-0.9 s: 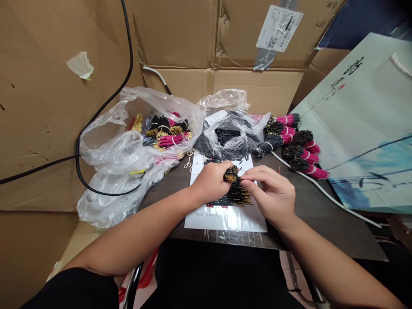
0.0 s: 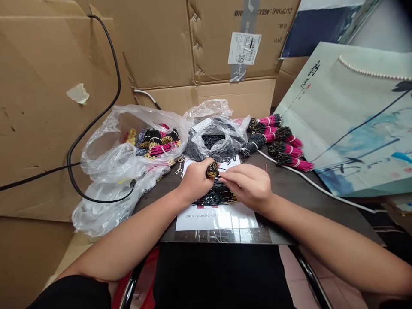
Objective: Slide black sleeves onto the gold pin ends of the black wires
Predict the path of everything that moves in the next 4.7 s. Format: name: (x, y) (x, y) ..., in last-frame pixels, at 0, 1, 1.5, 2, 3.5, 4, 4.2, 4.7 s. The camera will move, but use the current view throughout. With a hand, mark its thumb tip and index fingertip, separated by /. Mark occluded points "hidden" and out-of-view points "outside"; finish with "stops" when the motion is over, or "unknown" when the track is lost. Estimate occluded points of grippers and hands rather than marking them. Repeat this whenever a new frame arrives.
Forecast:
bundle of black wires with gold pins: (212, 171) (212, 175) (213, 175) (214, 174) (217, 176) (219, 181) (219, 182) (209, 173)
left hand: (217, 173)/(216, 173) (224, 179)/(221, 185) unknown
right hand: (226, 181)/(222, 176) (210, 200)/(207, 188) (210, 203)/(208, 186) (213, 197)/(210, 183) (213, 195)/(216, 174) (215, 196)/(215, 178) (215, 194)/(213, 178) (232, 169)/(230, 150)

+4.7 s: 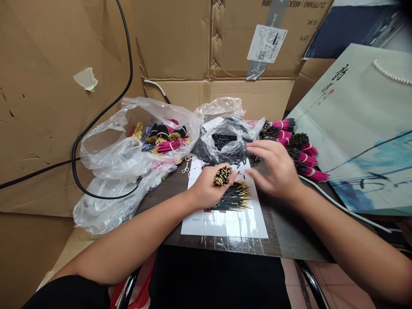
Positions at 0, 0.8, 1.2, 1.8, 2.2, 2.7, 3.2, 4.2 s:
bundle of black wires with gold pins: (222, 177) (220, 173) (222, 175) (223, 178) (224, 178) (225, 180) stops
right hand: (247, 174)/(247, 153) (244, 162)/(250, 165) (245, 166)/(247, 170) (246, 165)/(245, 165) (244, 166)/(243, 167) (242, 166)/(241, 165) (245, 164)/(245, 165) (242, 172)/(240, 175)

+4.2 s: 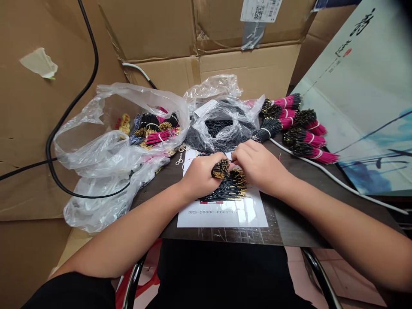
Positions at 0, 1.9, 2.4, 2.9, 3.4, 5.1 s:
bundle of black wires with gold pins: (220, 170) (222, 181) (225, 176) (226, 173) (227, 174) (208, 157)
left hand: (226, 169)/(227, 168) (225, 178)/(230, 172) (221, 177)/(227, 169) (220, 173)/(221, 165) (219, 175)/(219, 168) (220, 151)/(223, 164)

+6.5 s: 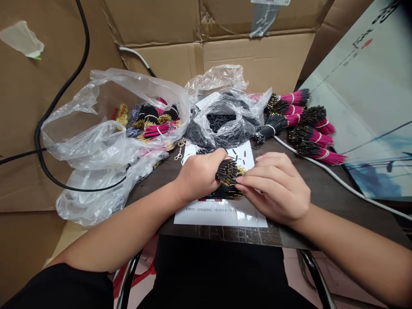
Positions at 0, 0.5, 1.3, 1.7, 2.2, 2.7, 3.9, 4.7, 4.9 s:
bundle of black wires with gold pins: (227, 172) (229, 172) (231, 174) (229, 172) (219, 162) (218, 162) (231, 179) stops
small black sleeve: hidden hidden hidden hidden hidden hidden (251, 176) (246, 184) (241, 185)
left hand: (226, 171)/(224, 163) (226, 171)/(224, 163) (227, 173)/(223, 166) (224, 172)/(224, 164) (242, 167)/(233, 179) (240, 162)/(233, 175) (230, 183)/(232, 180) (231, 181)/(231, 176) (233, 181)/(231, 176)
right hand: (239, 186)/(240, 183) (239, 185)/(240, 182) (235, 187)/(240, 190) (233, 198)/(230, 186) (222, 190)/(221, 192) (224, 195)/(223, 192) (253, 180)/(255, 176) (248, 189)/(250, 186) (244, 187)/(247, 185)

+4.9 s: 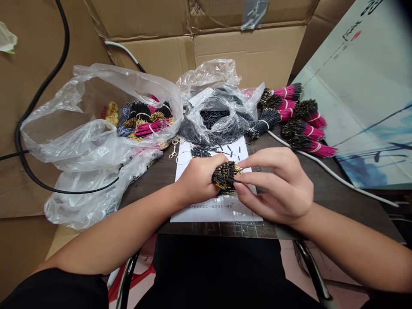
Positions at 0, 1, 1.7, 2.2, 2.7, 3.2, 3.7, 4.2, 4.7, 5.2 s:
bundle of black wires with gold pins: (224, 175) (224, 174) (224, 175) (224, 174) (225, 179) (225, 175) (224, 176) (224, 176) (227, 187) (223, 179)
left hand: (227, 177)/(225, 172) (225, 176)/(224, 172) (239, 185)/(236, 187) (244, 189)/(236, 191) (245, 193)/(237, 196) (248, 189)/(235, 196) (248, 189)/(241, 194) (245, 187)/(235, 197) (226, 193)/(230, 191) (219, 185)/(225, 177)
right hand: (237, 183)/(239, 181) (236, 183)/(234, 180) (221, 205)/(227, 178) (225, 198)/(218, 193) (222, 204)/(216, 197) (230, 212)/(223, 194) (226, 223)/(219, 205) (233, 226)/(235, 174) (208, 157)/(202, 158) (213, 148)/(211, 148)

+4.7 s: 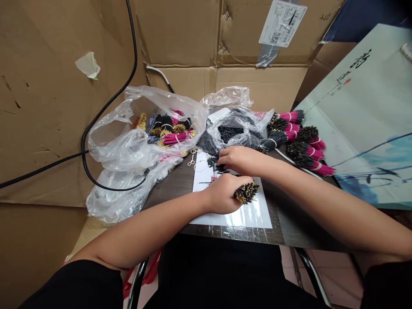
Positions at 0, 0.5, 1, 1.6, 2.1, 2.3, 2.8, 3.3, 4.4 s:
bundle of black wires with gold pins: (245, 193) (242, 187) (237, 177) (237, 178) (239, 177) (239, 178) (240, 176) (240, 175) (242, 180)
small black sleeve: hidden hidden hidden (250, 174) (250, 169) (252, 166) (254, 177) hidden hidden
left hand: (244, 198)/(247, 197) (238, 191)/(243, 185) (245, 179)/(244, 174) (245, 180)/(246, 177) (239, 181)/(244, 176) (238, 181)/(241, 175) (237, 177)/(234, 174) (233, 177)/(232, 172) (237, 183)/(235, 175)
right hand: (225, 167)/(219, 167) (231, 159)/(229, 159) (254, 175)/(248, 171) (252, 179)/(252, 174) (254, 174)/(248, 170) (256, 171)/(251, 163) (254, 182)/(259, 169) (253, 187)/(255, 178) (251, 190)/(253, 185)

